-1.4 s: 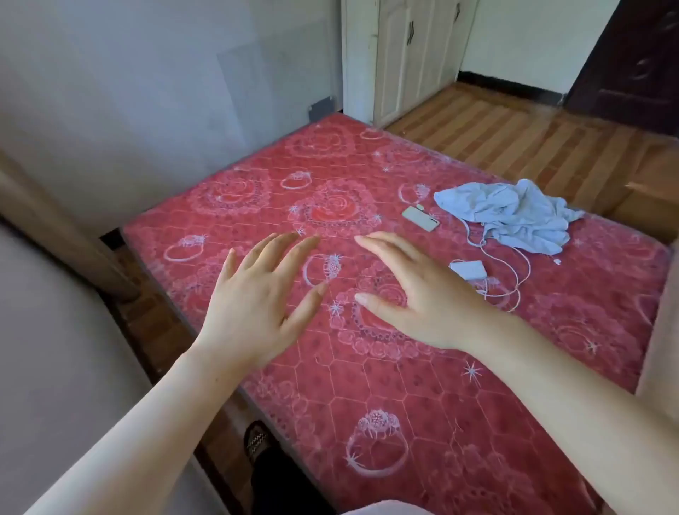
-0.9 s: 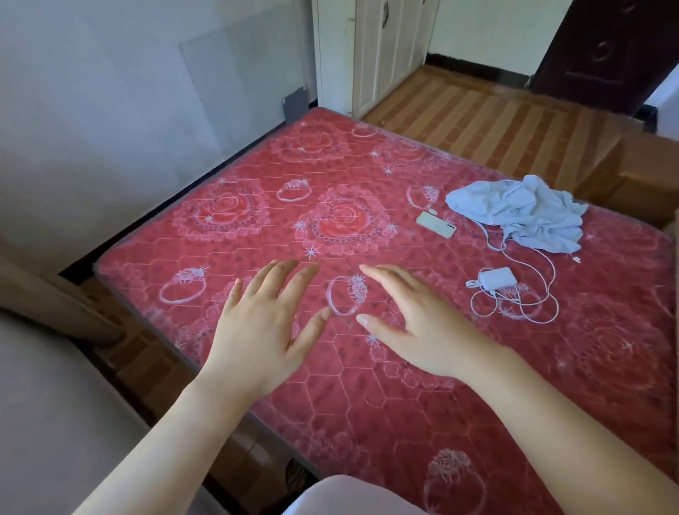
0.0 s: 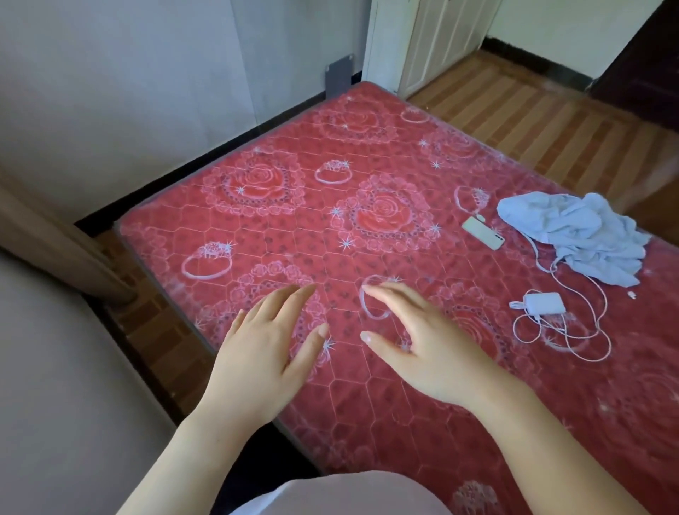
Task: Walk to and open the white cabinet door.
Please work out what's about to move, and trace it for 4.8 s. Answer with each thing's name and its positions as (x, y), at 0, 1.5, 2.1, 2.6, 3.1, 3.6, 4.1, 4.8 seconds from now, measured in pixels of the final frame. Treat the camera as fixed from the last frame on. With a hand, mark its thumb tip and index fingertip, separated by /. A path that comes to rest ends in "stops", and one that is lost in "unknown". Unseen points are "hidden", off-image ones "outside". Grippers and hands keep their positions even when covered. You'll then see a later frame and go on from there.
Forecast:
left hand: (325, 325)/(317, 282) (109, 112)/(138, 111) (34, 53)/(70, 59) outside/(41, 4) outside outside outside outside
right hand: (360, 332)/(358, 281) (134, 136)/(161, 120) (64, 71)/(91, 58) (26, 18)/(56, 10) (16, 2)/outside outside outside outside

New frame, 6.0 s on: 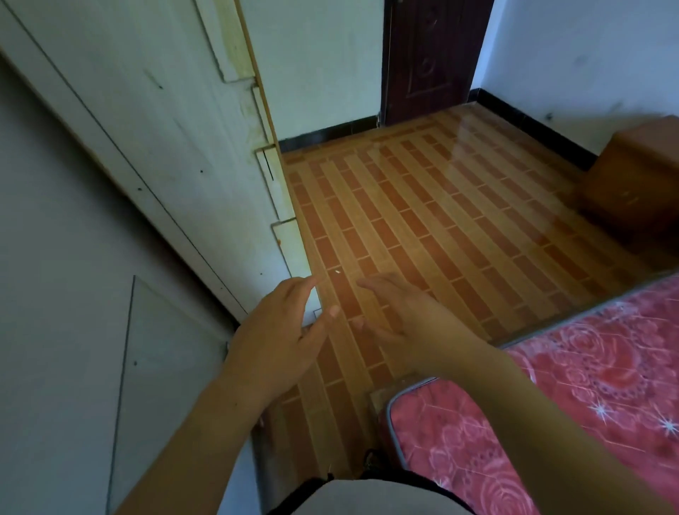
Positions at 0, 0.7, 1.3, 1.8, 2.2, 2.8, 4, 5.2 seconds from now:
left hand: (338, 307)/(324, 269) (348, 157)/(350, 146) (402, 76)/(402, 73) (359, 52)/(355, 54) (322, 30)/(317, 33) (305, 1)/(298, 3) outside outside
right hand: (354, 318)/(350, 279) (352, 169)/(362, 151) (400, 90)/(406, 81) (363, 58)/(364, 55) (330, 34)/(328, 30) (315, 2)/outside outside outside

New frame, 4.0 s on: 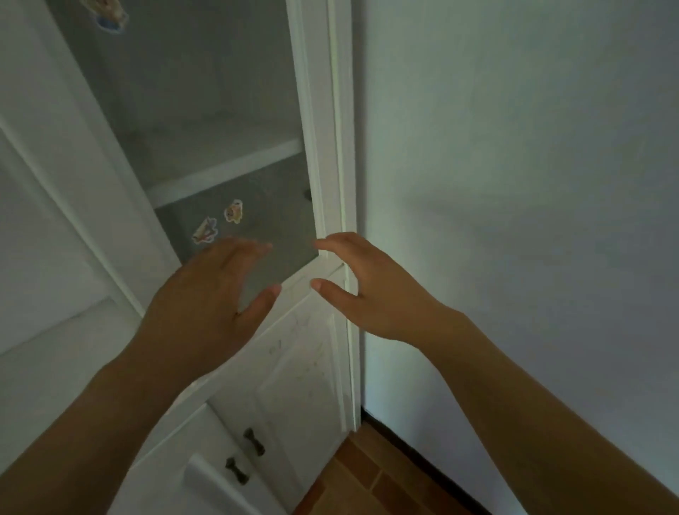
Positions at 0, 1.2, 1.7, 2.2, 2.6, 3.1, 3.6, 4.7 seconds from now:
white cabinet door with glass pane: (202, 111) (202, 111) (202, 111) (202, 111) outside outside outside outside
left hand: (281, 285)/(266, 246) outside outside unknown
right hand: (312, 276)/(311, 235) outside outside outside outside outside outside unknown

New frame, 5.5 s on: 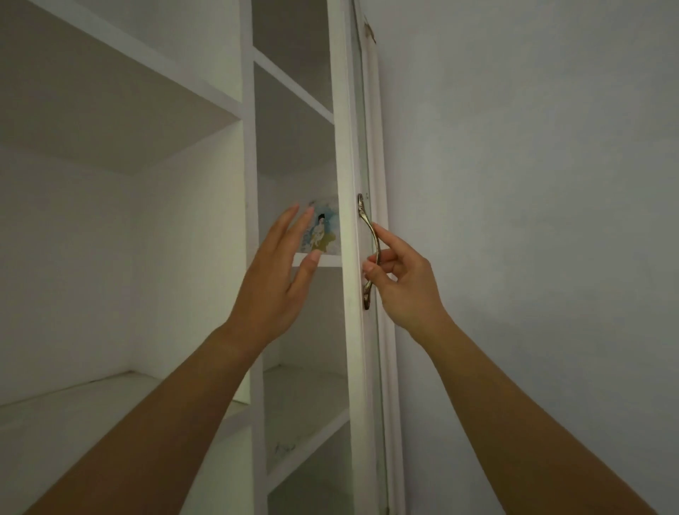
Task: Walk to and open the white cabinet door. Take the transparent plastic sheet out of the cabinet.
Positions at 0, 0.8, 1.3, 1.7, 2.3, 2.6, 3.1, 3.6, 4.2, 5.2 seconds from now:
white cabinet door with glass pane: (361, 250) (387, 247) (406, 253) (430, 252) (440, 250) (436, 253) (429, 251) stops
left hand: (319, 247)/(313, 204) (401, 243)/(385, 198) (446, 276)/(425, 230) (540, 274)/(511, 227) (593, 309)/(573, 270) (590, 311)/(566, 275) (589, 313)/(557, 278) (580, 321)/(560, 289) (482, 311)/(456, 293) (334, 243)/(326, 229)
right hand: (365, 261)/(372, 219) (412, 361)/(421, 315) (443, 409)/(448, 362) (531, 399)/(533, 360) (604, 376)/(584, 342) (583, 370)/(579, 340) (569, 377)/(578, 343) (591, 359)/(588, 329) (484, 335)/(474, 312) (338, 238)/(335, 221)

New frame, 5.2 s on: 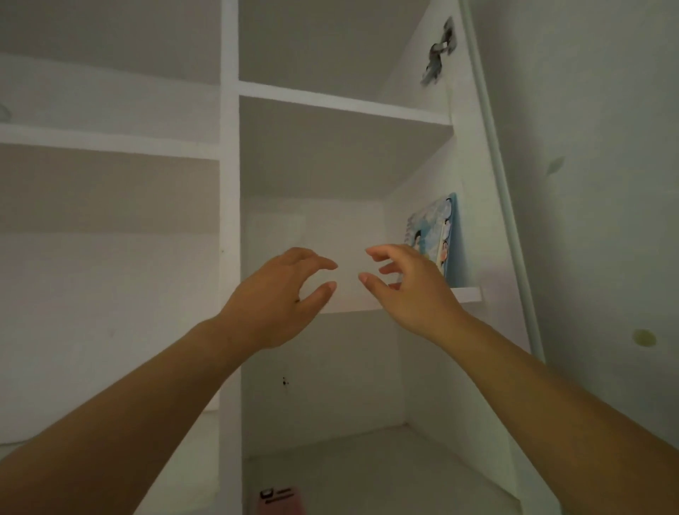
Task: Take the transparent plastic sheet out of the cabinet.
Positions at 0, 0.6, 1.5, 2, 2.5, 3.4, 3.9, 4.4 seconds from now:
transparent L-shaped plastic sheet: hidden (293, 265) (309, 266) (336, 258) (335, 259) (375, 239) (362, 390) outside
left hand: (336, 281)/(341, 260) (321, 236)/(313, 220) (307, 235)/(298, 214) (320, 234)/(301, 208) (321, 237)/(304, 213) (341, 207)/(337, 191) (303, 343)/(301, 296) outside
right hand: (359, 270)/(364, 245) (330, 225)/(332, 209) (320, 222)/(315, 210) (352, 210)/(344, 199) (338, 235)/(349, 193) (395, 203)/(399, 153) (381, 310)/(385, 241) outside

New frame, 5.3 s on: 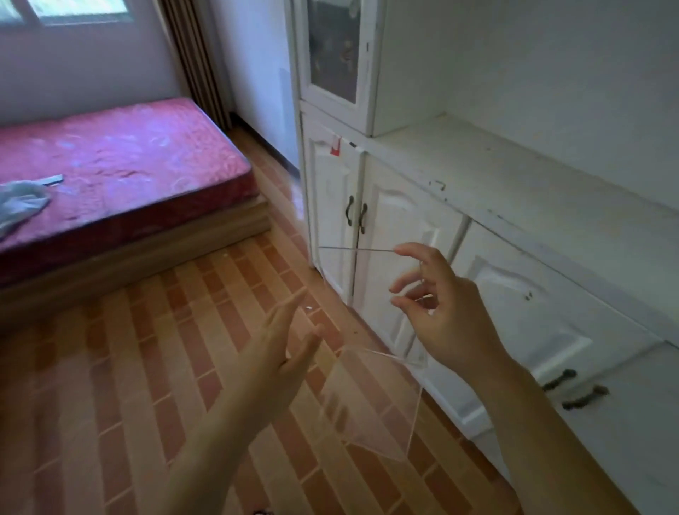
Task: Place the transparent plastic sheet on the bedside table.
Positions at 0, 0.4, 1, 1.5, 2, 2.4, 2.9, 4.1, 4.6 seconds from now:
transparent L-shaped plastic sheet: (371, 340) (140, 287) (16, 202) outside outside outside outside outside outside
left hand: (327, 333)/(314, 283) (101, 298)/(97, 261) outside outside outside outside outside outside outside
right hand: (388, 298)/(389, 250) (161, 245)/(139, 198) (33, 178)/outside outside outside outside outside outside outside

